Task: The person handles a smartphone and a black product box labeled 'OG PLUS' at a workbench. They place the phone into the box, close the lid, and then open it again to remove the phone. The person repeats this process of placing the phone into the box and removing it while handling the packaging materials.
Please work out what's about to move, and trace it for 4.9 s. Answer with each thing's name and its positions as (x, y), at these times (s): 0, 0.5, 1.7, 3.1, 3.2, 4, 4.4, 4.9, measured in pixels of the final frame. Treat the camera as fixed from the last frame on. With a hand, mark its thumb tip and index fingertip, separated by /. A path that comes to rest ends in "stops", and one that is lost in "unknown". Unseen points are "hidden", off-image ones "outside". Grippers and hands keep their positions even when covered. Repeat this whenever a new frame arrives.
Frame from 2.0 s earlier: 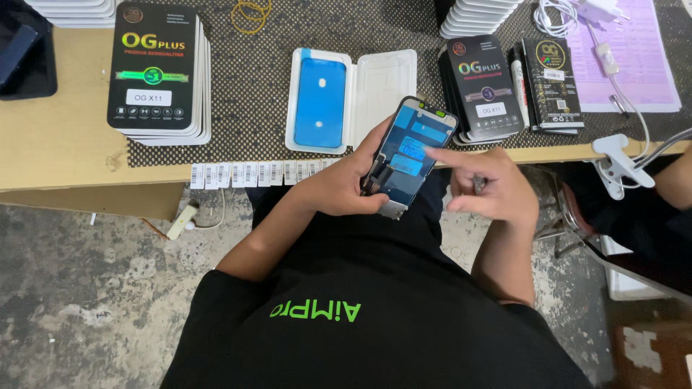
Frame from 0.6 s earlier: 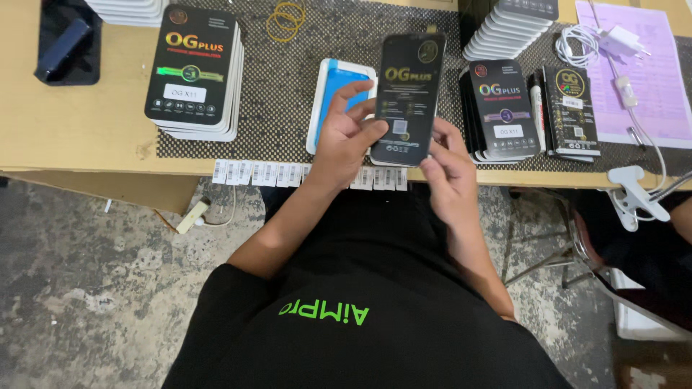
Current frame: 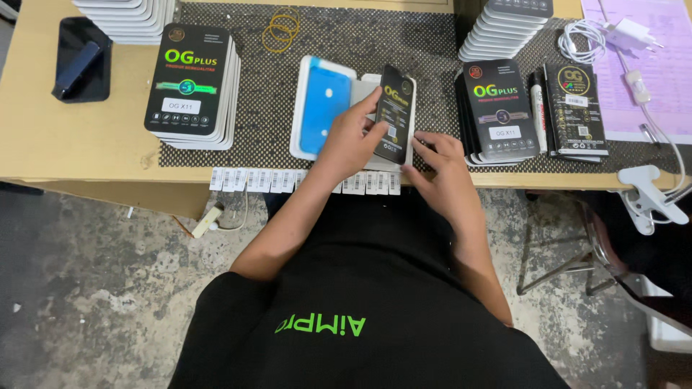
black OG PLUS box: (355, 113) (355, 114) (351, 113) (379, 106) (383, 108) (378, 101) (377, 105) (386, 108)
left hand: (385, 123)/(380, 88) (379, 125)/(373, 88) (406, 182)/(379, 127) (379, 167)/(391, 149) (381, 171)/(394, 152) (375, 164)/(395, 144) (370, 165)/(393, 146) (381, 157)/(395, 147)
right hand: (402, 168)/(411, 142) (399, 167)/(404, 137) (398, 165)/(403, 135) (403, 159)/(405, 122) (406, 157)/(408, 120) (407, 149)/(404, 116) (411, 152)/(404, 119) (412, 131)/(406, 95)

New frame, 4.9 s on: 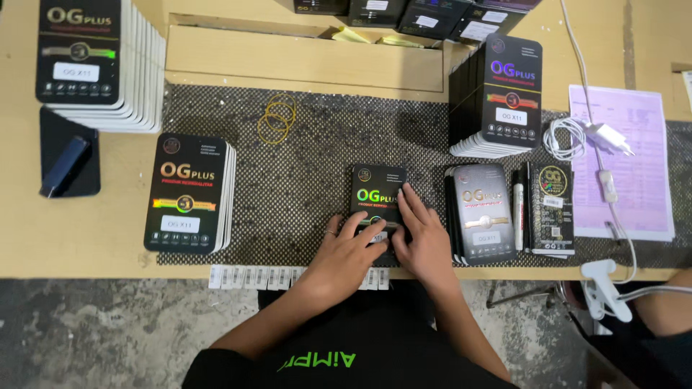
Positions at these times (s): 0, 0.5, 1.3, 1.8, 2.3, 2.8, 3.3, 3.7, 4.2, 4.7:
black OG PLUS box: (378, 214) (377, 217) (389, 212) (481, 215) stops
black OG PLUS box: (186, 193) (186, 193) (186, 193) (186, 193) (188, 203) (353, 219) (355, 216) (355, 217) (350, 215) (342, 215)
left hand: (372, 256)/(384, 245) (365, 264)/(367, 222) (365, 262)/(377, 218) (332, 261)/(333, 229) (224, 221)/(196, 186) (372, 253)/(358, 208) (372, 248)/(360, 207) (369, 244)/(360, 205) (369, 239)/(361, 203) (300, 212)/(300, 184)
right hand: (401, 227)/(398, 194) (398, 230)/(395, 197) (364, 257)/(402, 207) (456, 257)/(483, 210) (443, 261)/(479, 205) (376, 242)/(395, 202) (379, 235)/(393, 196) (374, 234)/(388, 200) (373, 230)/(382, 194) (369, 249)/(395, 203)

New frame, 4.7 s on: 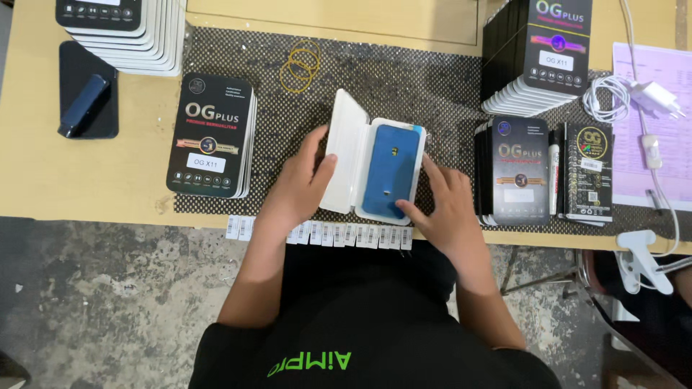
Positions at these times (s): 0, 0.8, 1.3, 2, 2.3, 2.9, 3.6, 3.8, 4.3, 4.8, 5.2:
smartphone screen: hidden (407, 166) (407, 166) (407, 169) (404, 172) (401, 173) (403, 171) (402, 167) (428, 117) (431, 151) (423, 158)
clear printed protective film: hidden (407, 166) (407, 166) (407, 169) (404, 172) (401, 173) (403, 171) (402, 167) (428, 117) (431, 151) (423, 158)
blue adhesive sheet: (390, 172) (350, 169) (346, 160) (346, 155) (342, 151) (333, 145) stops
left hand: (331, 153)/(330, 128) (329, 185)/(320, 144) (321, 173)/(334, 149) (369, 206)/(364, 182) (371, 212)/(361, 178) (404, 228)/(393, 165) (411, 225)/(394, 147) (408, 224)/(388, 145) (413, 205)/(368, 131) (418, 216)/(427, 198) (409, 226)/(411, 208)
right hand: (398, 205)/(428, 156) (342, 227)/(339, 194) (423, 147)/(422, 130) (406, 110)/(421, 125) (408, 108)/(420, 127) (400, 114)/(413, 126) (400, 109)/(416, 129) (409, 133)/(413, 101) (472, 97)/(487, 72) (477, 106)/(476, 98) (477, 116)/(477, 106)

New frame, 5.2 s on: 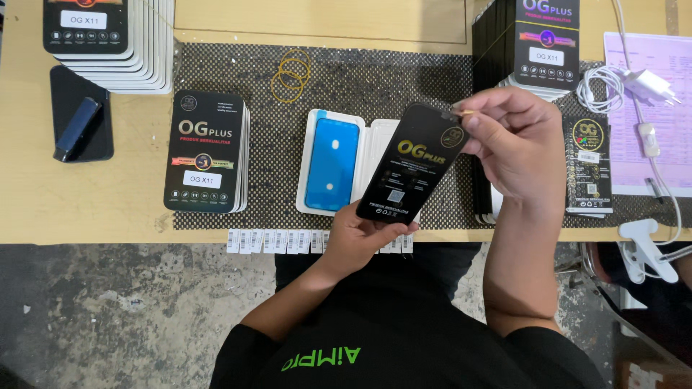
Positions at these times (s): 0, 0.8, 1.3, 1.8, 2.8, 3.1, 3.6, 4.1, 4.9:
smartphone screen: (413, 164) (402, 167) (396, 163) (401, 165) (395, 170) (391, 170) (395, 173) (395, 173) (390, 193)
clear printed protective film: (413, 164) (404, 212) (395, 225) (396, 227) (389, 232) (384, 233) (387, 234) (403, 220) (390, 195)
left hand: (405, 230)/(407, 211) (346, 207)/(349, 187) (343, 203)/(342, 173) (347, 200)/(347, 173) (337, 200)/(326, 154) (329, 205)/(318, 161) (335, 201)/(326, 158) (338, 203)/(332, 162) (328, 215)/(342, 151)
right hand: (466, 116)/(465, 107) (469, 209)/(471, 211) (462, 213)/(460, 212) (466, 218)/(465, 217) (461, 226)/(461, 226) (456, 226)/(458, 225) (458, 230)/(460, 229) (462, 219)/(465, 218) (454, 203)/(462, 201)

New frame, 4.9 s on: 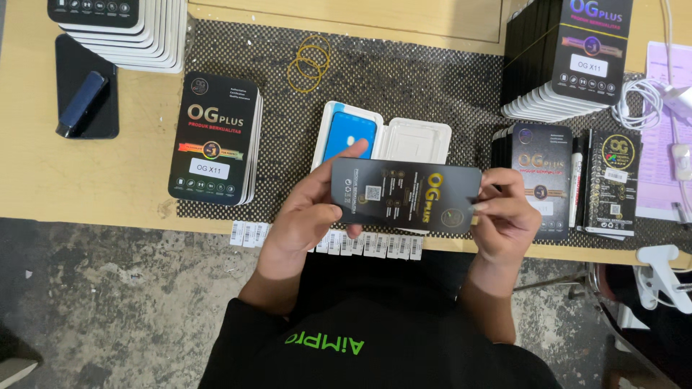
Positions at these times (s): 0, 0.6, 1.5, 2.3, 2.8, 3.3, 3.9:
smartphone screen: (407, 196) (412, 193) (411, 193) (413, 200) (427, 145) (430, 139) (447, 127)
clear printed protective film: (407, 198) (412, 195) (412, 179) (414, 203) (427, 145) (430, 139) (447, 127)
left hand: (341, 215)/(361, 148) (344, 181)/(375, 156) (344, 175)/(351, 204) (350, 181)/(332, 210) (384, 179)/(402, 169) (373, 178)/(391, 153) (410, 192)/(410, 157)
right hand: (473, 211)/(481, 210) (488, 217)/(489, 211) (503, 179)/(502, 176) (492, 215)/(492, 220) (410, 262)/(404, 189) (524, 175)/(535, 126) (418, 194)/(432, 163)

